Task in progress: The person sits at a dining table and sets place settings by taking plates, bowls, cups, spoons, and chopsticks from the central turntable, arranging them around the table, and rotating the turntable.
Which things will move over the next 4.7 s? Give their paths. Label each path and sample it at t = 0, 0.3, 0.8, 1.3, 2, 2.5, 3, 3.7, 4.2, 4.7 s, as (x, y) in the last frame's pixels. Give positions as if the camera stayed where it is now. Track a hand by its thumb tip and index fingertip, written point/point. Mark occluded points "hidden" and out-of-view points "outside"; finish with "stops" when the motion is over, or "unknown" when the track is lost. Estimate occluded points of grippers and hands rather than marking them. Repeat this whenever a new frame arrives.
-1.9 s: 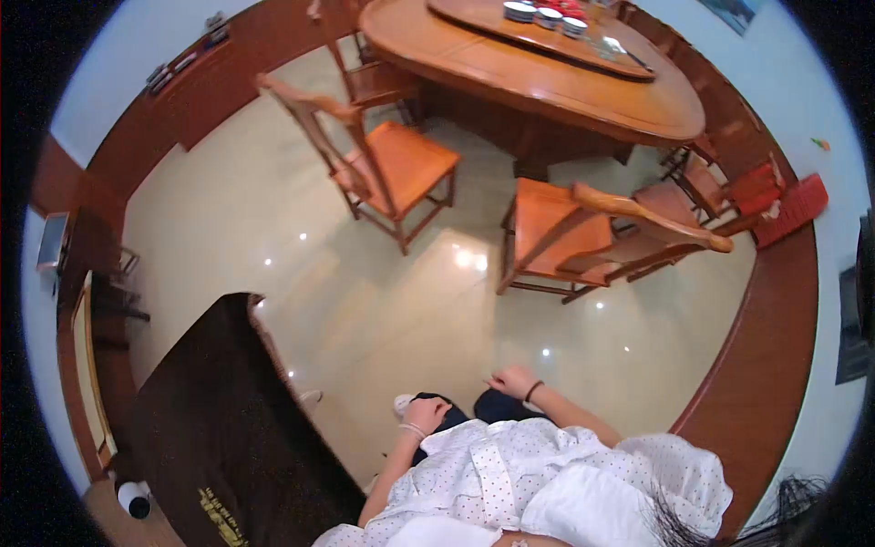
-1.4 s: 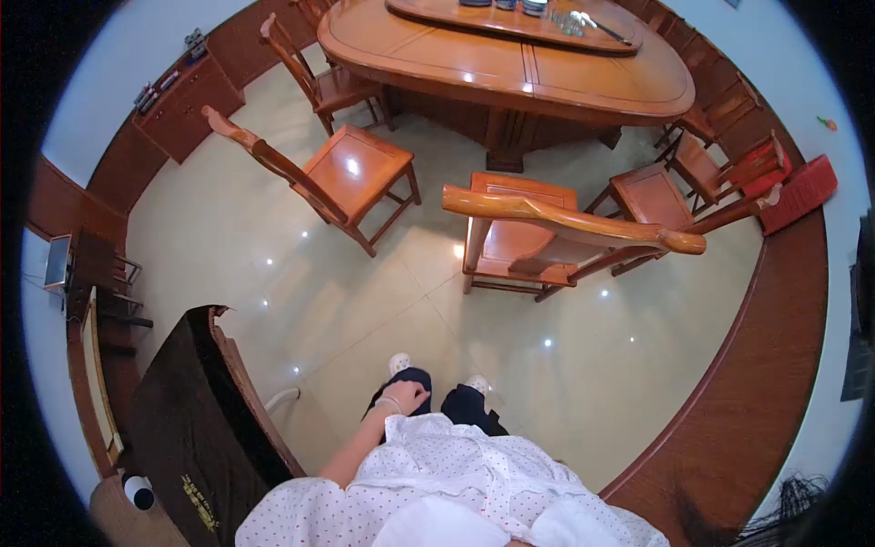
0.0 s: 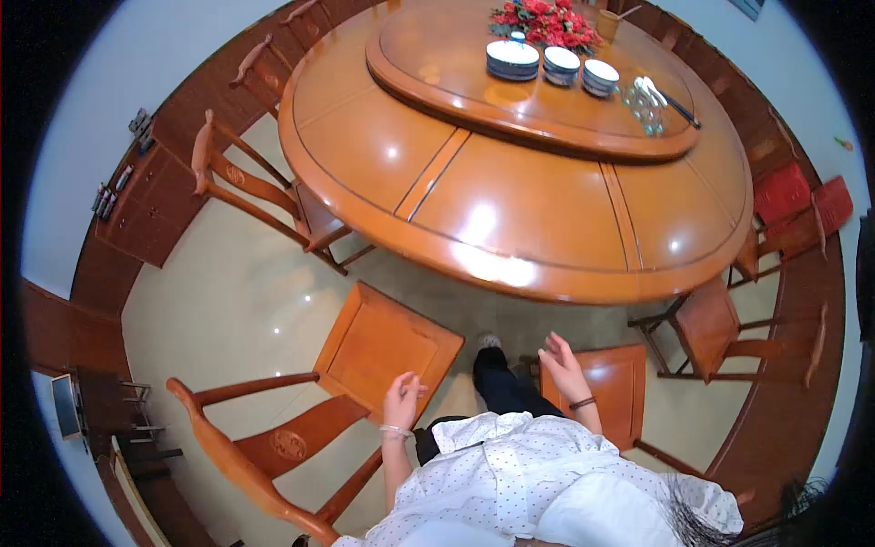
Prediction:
round wooden turntable: (533, 71) (533, 71) (533, 71) (533, 71) (511, 66) (536, 86) stops
blue and white floral plate: (513, 53) (513, 53) (513, 53) (513, 53) (513, 53) (525, 44) (533, 59) (497, 53) (450, 144) (448, 143)
left hand: (416, 379)/(414, 374) (467, 338)/(463, 335) (511, 290)/(498, 286) (452, 232)/(453, 232) (445, 37)/(447, 35) (512, 37)/(509, 45) (519, 56)/(515, 60) (477, 49)/(479, 47) (427, 140)/(420, 142) (426, 141)/(420, 143)
right hand: (541, 351)/(550, 332) (560, 272)/(578, 250) (567, 280)/(583, 260) (518, 163)/(531, 142) (450, 80)/(478, 67) (466, 98)/(476, 79) unknown

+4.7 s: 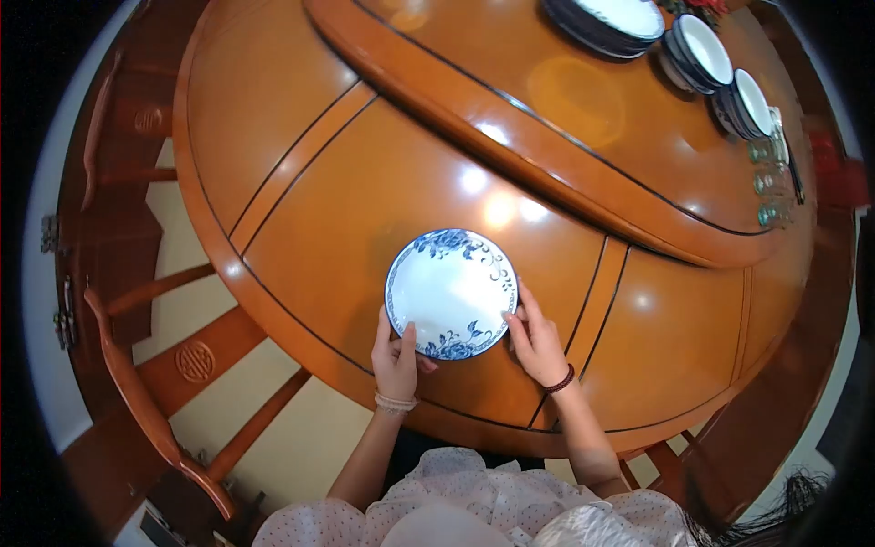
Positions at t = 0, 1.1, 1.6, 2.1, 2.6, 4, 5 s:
white bowl with blue rim: (704, 51) (698, 34) (675, 5) (473, 211) (443, 308) (466, 296) (466, 296)
small clear drinking glass: (771, 216) (771, 216) (771, 216) (771, 216) (771, 216) (771, 216) (731, 207)
left hand: (410, 325)/(392, 299) (701, 39)/(660, 18) outside (432, 237)/(406, 197) (414, 333)/(393, 299) (777, 182)/(774, 138) (761, 235)/(769, 202)
right hand: (508, 316)/(521, 278) (564, 150)/(606, 125) (563, 129)/(594, 94) (538, 234)/(553, 176) (491, 320)/(495, 279) (794, 150)/(792, 139) (783, 196)/(791, 191)

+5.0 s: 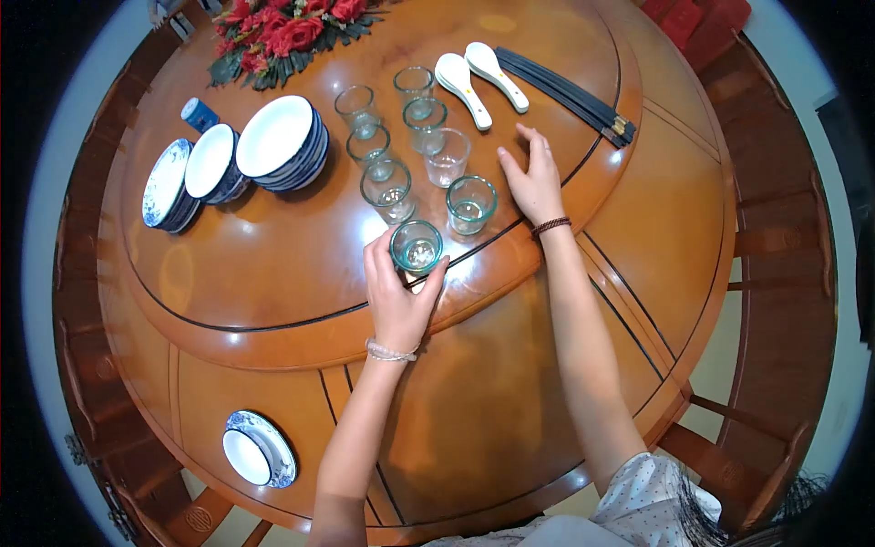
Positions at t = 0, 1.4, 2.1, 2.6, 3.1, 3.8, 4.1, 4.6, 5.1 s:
round wooden turntable: (369, 150) (369, 150) (369, 150) (369, 150) (369, 150) (369, 150) (369, 150) (348, 188) (304, 193)
small clear drinking glass: (417, 250) (364, 356) (225, 479) (235, 450) stops
white ceramic spoon: (462, 86) (420, 126) (275, 448) (264, 455) (265, 475) (236, 479) (239, 476) (244, 472) (248, 479)
left hand: (443, 261)/(399, 227) (388, 368)/(332, 333) (218, 491)/(210, 459) (248, 455)/(224, 449) (252, 458)/(228, 453) (243, 487)/(255, 491) (240, 479)/(253, 491) (248, 475)/(255, 493) (200, 461)/(213, 482)
right hand: (502, 151)/(521, 126) (444, 165)/(446, 179) (304, 473)/(307, 474) (286, 482)/(291, 483) (285, 505)/(289, 504) (246, 502)/(250, 501) (264, 461)/(268, 459) (280, 363)/(256, 331) (278, 373)/(258, 326)

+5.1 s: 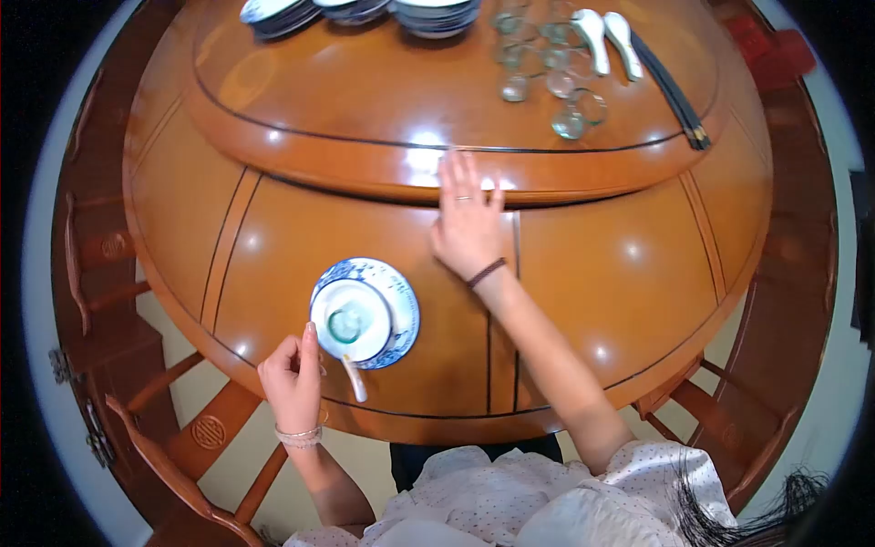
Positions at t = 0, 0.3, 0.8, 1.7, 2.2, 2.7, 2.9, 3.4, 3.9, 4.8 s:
round wooden turntable: (458, 68) (485, 53) (458, 69) stops
pair of black chopsticks: (669, 89) (669, 89) (669, 89) (669, 89) (669, 89) (669, 89) (658, 95) (654, 97) (699, 142) (504, 313)
left hand: (312, 328)/(319, 362) (547, 230)/(540, 229) (593, 191)/(595, 180) (586, 190)/(589, 179) (586, 188)/(591, 178) (587, 190)/(590, 178) (591, 187)/(593, 177) (596, 190)/(597, 179) (613, 195)/(615, 184) (513, 363)/(515, 340)
right hand: (442, 221)/(448, 162) (464, 221)/(462, 173) (696, 141)/(703, 136) (691, 144)/(693, 145) (693, 141)/(692, 143) (687, 143)/(694, 145) (676, 143)/(690, 145) (683, 153)/(683, 154) (703, 175)/(708, 171) (505, 405)/(500, 386)

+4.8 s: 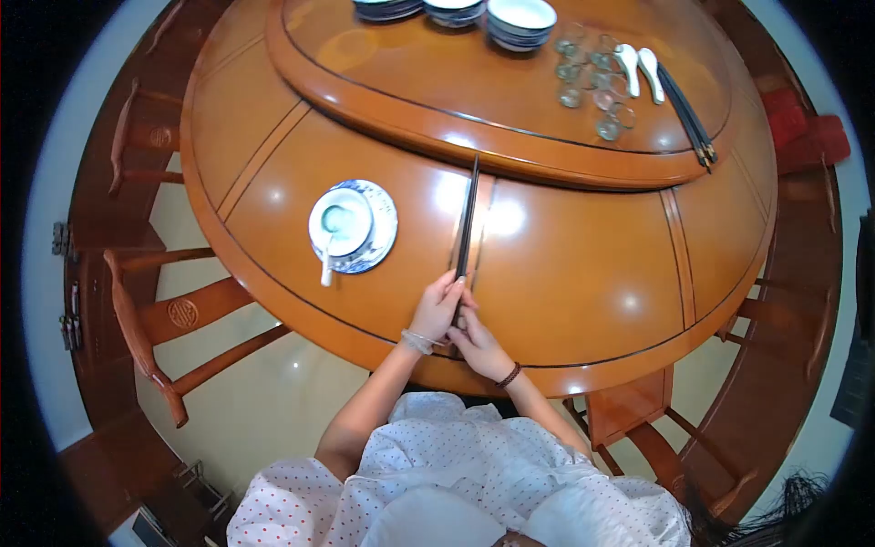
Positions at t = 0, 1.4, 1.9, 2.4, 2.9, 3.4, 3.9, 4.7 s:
round wooden turntable: (506, 68) (506, 68) (506, 68) (506, 68) (506, 68) (490, 92) (506, 62) (501, 84)
pair of black chopsticks: (466, 239) (367, 250) (369, 245) (371, 245) (375, 238) (364, 233) stops
left hand: (464, 283)/(471, 270) (362, 270)/(373, 267) (350, 287)/(357, 298) (350, 308)/(359, 311) (347, 294)/(357, 298) (260, 309)/(282, 318) (450, 381)/(450, 376) (488, 96)/(463, 98)
right hand: (449, 328)/(449, 310) (362, 254)/(379, 267) (366, 248)/(376, 258) (367, 243)/(376, 255) (423, 190)/(430, 189) (432, 156)/(446, 121) (488, 170)/(482, 139) (586, 205)/(593, 174)

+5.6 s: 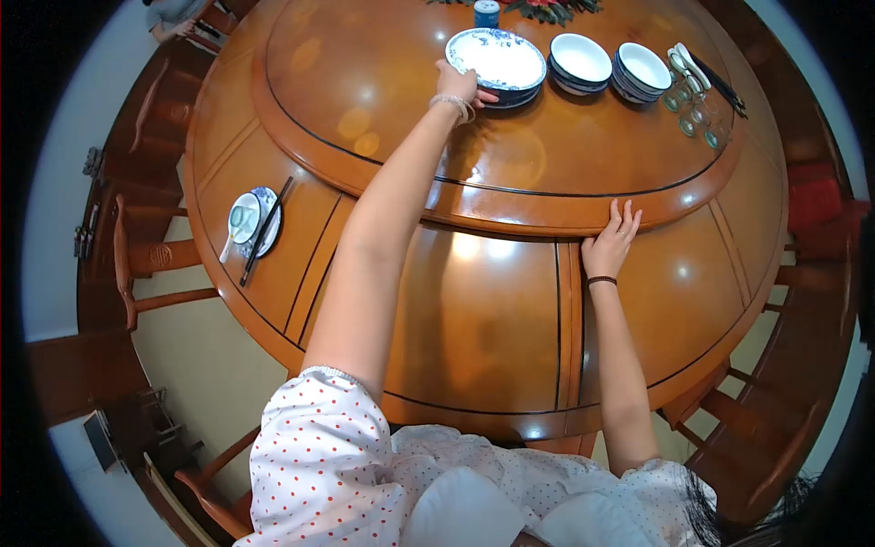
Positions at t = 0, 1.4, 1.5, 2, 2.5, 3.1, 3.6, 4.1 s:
blue and white floral plate: (495, 59) (390, 309) (391, 309) (397, 302) stops
white bowl with blue rim: (580, 59) (580, 59) (580, 59) (580, 59) (580, 59) (585, 47) (656, 109) (538, 323)
small clear drinking glass: (690, 123) (690, 123) (690, 123) (690, 123) (690, 123) (740, 116) (751, 160) (669, 308)
left hand: (472, 74)/(455, 66) (382, 333)/(363, 315) (380, 332)/(358, 314) (479, 304)/(467, 278) (605, 53)/(576, 61) (583, 54)/(561, 46) (658, 123)/(632, 101) (530, 352)/(498, 334)
right hand: (602, 235)/(617, 201) (434, 303)/(444, 276) (441, 306)/(448, 279) (553, 290)/(551, 283) (713, 152)/(716, 150) (700, 119)/(717, 117) (708, 170)/(722, 157) (628, 315)/(646, 290)

